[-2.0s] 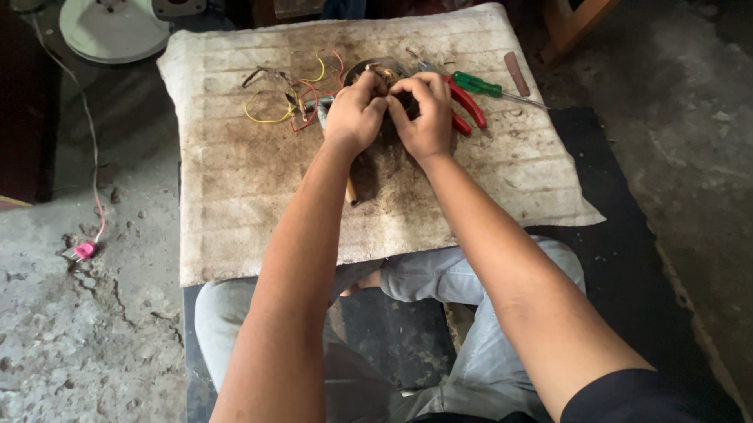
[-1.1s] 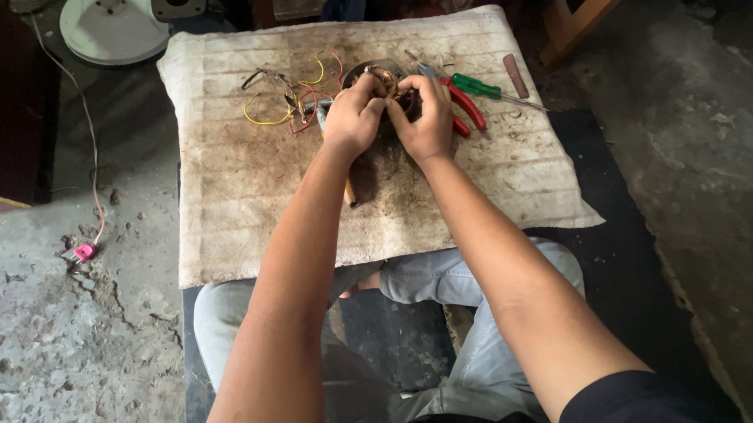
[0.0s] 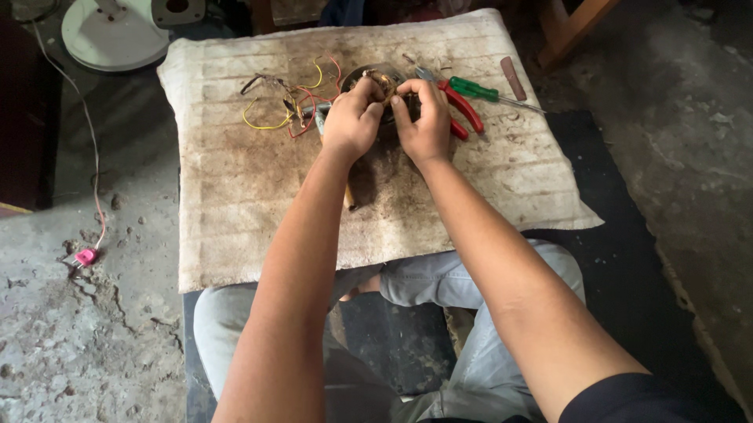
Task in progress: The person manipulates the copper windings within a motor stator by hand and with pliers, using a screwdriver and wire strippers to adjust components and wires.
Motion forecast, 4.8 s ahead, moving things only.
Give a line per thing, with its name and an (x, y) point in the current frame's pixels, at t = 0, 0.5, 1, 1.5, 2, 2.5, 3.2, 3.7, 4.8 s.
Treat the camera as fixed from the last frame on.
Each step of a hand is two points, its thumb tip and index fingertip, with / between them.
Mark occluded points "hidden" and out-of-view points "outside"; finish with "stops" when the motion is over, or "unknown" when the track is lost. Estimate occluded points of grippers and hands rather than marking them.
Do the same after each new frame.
left hand: (376, 106)/(375, 97) (375, 106)/(375, 97) (376, 106)/(374, 96) (380, 102)/(374, 97) (381, 96)/(373, 90) (379, 96)/(373, 94) (371, 88)/(369, 91) (353, 82)/(356, 89) (378, 98)/(372, 96)

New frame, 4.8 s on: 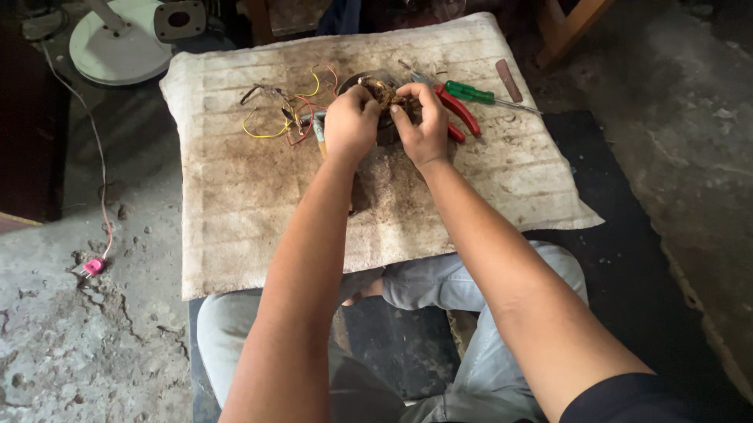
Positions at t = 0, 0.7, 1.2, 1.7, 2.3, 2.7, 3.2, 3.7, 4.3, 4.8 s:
red-handled pliers: (449, 103) (449, 103) (449, 103) (449, 103) (449, 103) (449, 103) (449, 103) (449, 103) (449, 103) (426, 99)
left hand: (375, 103)/(370, 102) (373, 98)/(370, 101) (380, 120)/(366, 112) (379, 121)/(364, 115) (376, 112)/(367, 111) (369, 94)/(366, 95) (384, 121)/(364, 117) (383, 122)/(366, 121) (384, 121)/(364, 104) (378, 121)/(358, 104)
right hand: (394, 107)/(401, 94) (396, 105)/(403, 93) (396, 108)/(403, 94) (394, 107)/(403, 95) (395, 106)/(402, 94) (396, 105)/(401, 94) (396, 107)/(402, 95) (391, 109)/(403, 96) (393, 111)/(402, 94) (419, 133)/(425, 102)

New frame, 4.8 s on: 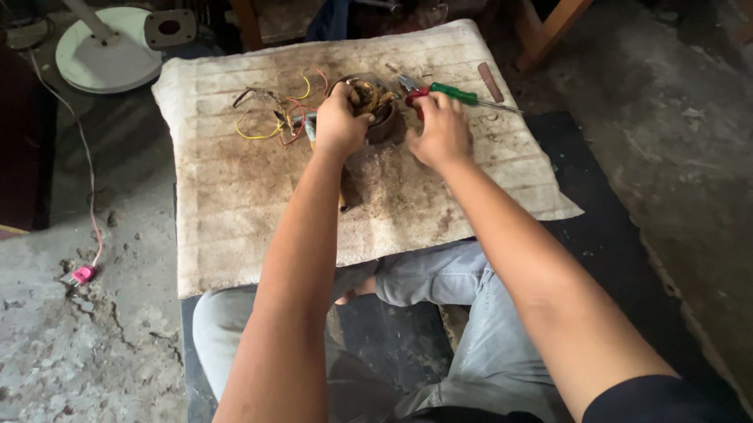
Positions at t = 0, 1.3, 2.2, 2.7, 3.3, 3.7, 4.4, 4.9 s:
red-handled pliers: (419, 98) (394, 125) (390, 124) (419, 111) stops
left hand: (373, 120)/(353, 104) (362, 117)/(352, 106) (370, 117)/(351, 107) (373, 120)/(352, 111) (322, 86)/(306, 95) (354, 111)/(350, 106) (358, 110)/(363, 107) (356, 99)/(356, 98)
right hand: (412, 131)/(417, 101) (421, 150)/(388, 147) (381, 153)/(399, 148) (418, 127)/(435, 101) (418, 129)/(434, 108) stops

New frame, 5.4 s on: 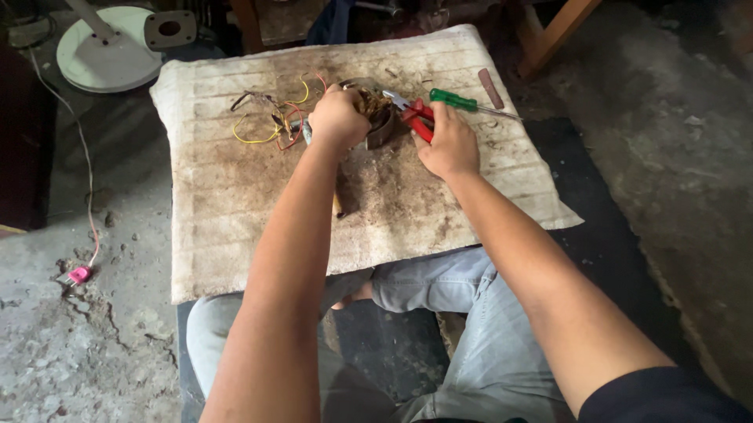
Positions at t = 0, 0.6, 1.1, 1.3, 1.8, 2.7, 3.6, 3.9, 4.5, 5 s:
red-handled pliers: (415, 116) (415, 115) (422, 116) (415, 117) (405, 130) (405, 120) (412, 117) (412, 118) (463, 96) (427, 107)
left hand: (360, 120)/(362, 103) (366, 125)/(358, 110) (364, 122)/(360, 112) (365, 123)/(359, 111) (362, 119)/(359, 111) (365, 123)/(360, 112) (371, 125)/(361, 112) (373, 128)/(357, 118) (370, 126)/(348, 123) (371, 126)/(352, 113)
right hand: (416, 135)/(431, 112) (417, 133)/(431, 108) (437, 141)/(422, 140) (437, 148)/(413, 138) (431, 155)/(400, 148) (403, 143)/(426, 129) (430, 148)/(413, 126) (432, 148)/(415, 132) (450, 133)/(457, 123) (436, 131)/(437, 115)

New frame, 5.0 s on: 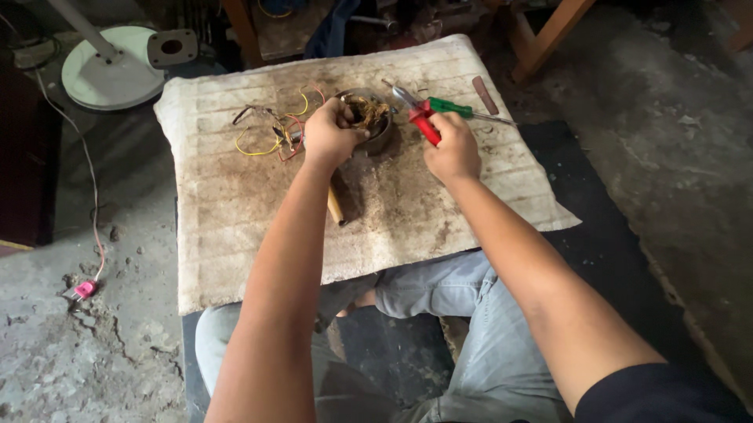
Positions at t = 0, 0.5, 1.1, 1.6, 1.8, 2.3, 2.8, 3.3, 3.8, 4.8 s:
left hand: (365, 136)/(346, 124) (371, 129)/(361, 115) (370, 130)/(364, 109) (370, 133)/(365, 105) (368, 133)/(363, 109) (370, 129)/(358, 120) (361, 115)/(355, 117) (370, 131)/(353, 127) (371, 132)/(355, 128) (371, 132)/(348, 134)
right hand: (429, 139)/(429, 123) (425, 141)/(424, 128) (426, 143)/(423, 129) (425, 146)/(422, 128) (424, 145)/(422, 128) (426, 146)/(424, 130) (425, 144)/(423, 127) (421, 145)/(424, 126) (410, 150)/(387, 120) (379, 130)/(390, 116)

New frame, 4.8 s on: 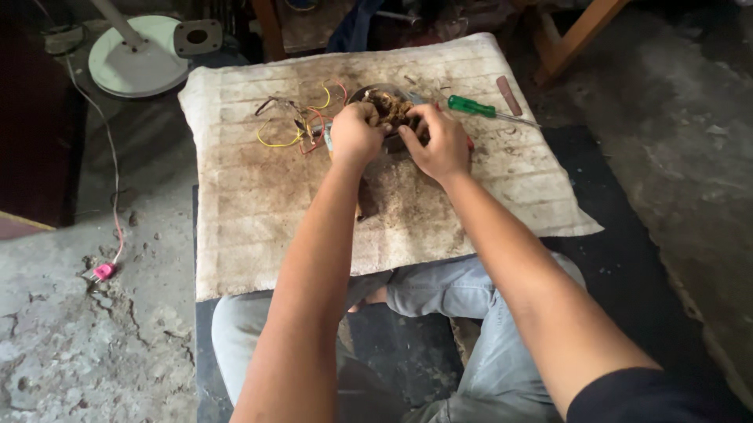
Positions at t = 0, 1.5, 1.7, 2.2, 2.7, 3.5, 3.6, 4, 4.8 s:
left hand: (390, 129)/(367, 130) (391, 121)/(382, 117) (392, 119)/(380, 116) (380, 103)/(374, 103) (393, 105)/(373, 111) (384, 130)/(367, 112) (385, 131)/(376, 114) (388, 116)/(377, 118) (388, 121)/(376, 118)

